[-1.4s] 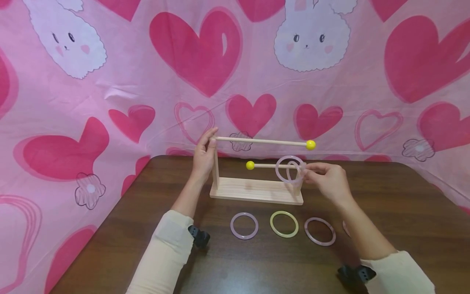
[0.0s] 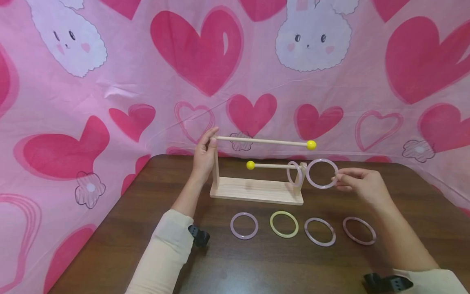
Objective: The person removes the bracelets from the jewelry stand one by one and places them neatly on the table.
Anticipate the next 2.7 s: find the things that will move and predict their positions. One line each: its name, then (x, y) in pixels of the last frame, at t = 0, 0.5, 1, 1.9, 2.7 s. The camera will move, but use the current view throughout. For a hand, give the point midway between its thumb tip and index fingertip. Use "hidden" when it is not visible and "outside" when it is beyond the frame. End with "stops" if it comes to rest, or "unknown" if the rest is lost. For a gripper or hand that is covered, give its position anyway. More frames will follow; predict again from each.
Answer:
pale pink bangle: (322, 173) (338, 175) (347, 180) (364, 190) (381, 202)
right hand: (338, 175) (355, 178) (366, 183) (387, 193) (405, 205)

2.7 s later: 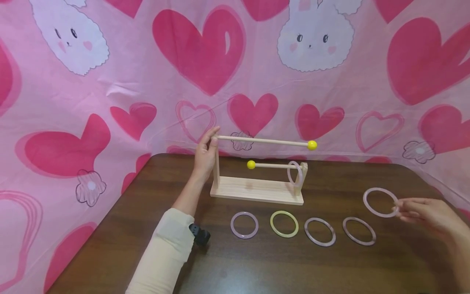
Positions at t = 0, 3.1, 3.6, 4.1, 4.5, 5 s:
pale pink bangle: (381, 203) (399, 237) stops
right hand: (405, 206) (403, 206) (366, 186) (340, 177) (326, 175) (308, 179)

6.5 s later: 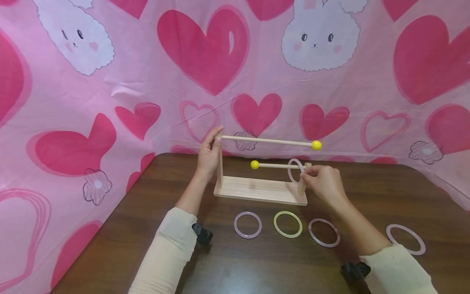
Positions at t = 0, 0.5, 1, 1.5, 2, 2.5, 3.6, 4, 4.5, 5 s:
pale pink bangle: (296, 171) (292, 170) (288, 169) (282, 170) (276, 169) (274, 167) (263, 166) (259, 167) (267, 168) (285, 168)
right hand: (305, 175) (302, 173) (297, 173) (292, 175) (286, 174) (283, 172) (273, 167) (271, 167) (281, 167) (298, 167)

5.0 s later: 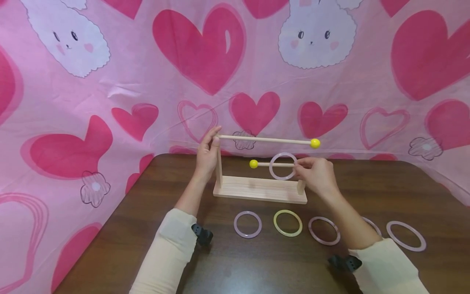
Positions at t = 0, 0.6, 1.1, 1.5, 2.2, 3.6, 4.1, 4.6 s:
pale pink bangle: (283, 167) (297, 167) (306, 169) (314, 170) (329, 172) (359, 181) (372, 186) (389, 188)
right hand: (297, 165) (309, 166) (320, 167) (328, 168) (343, 171) (375, 181) (390, 189) (409, 191)

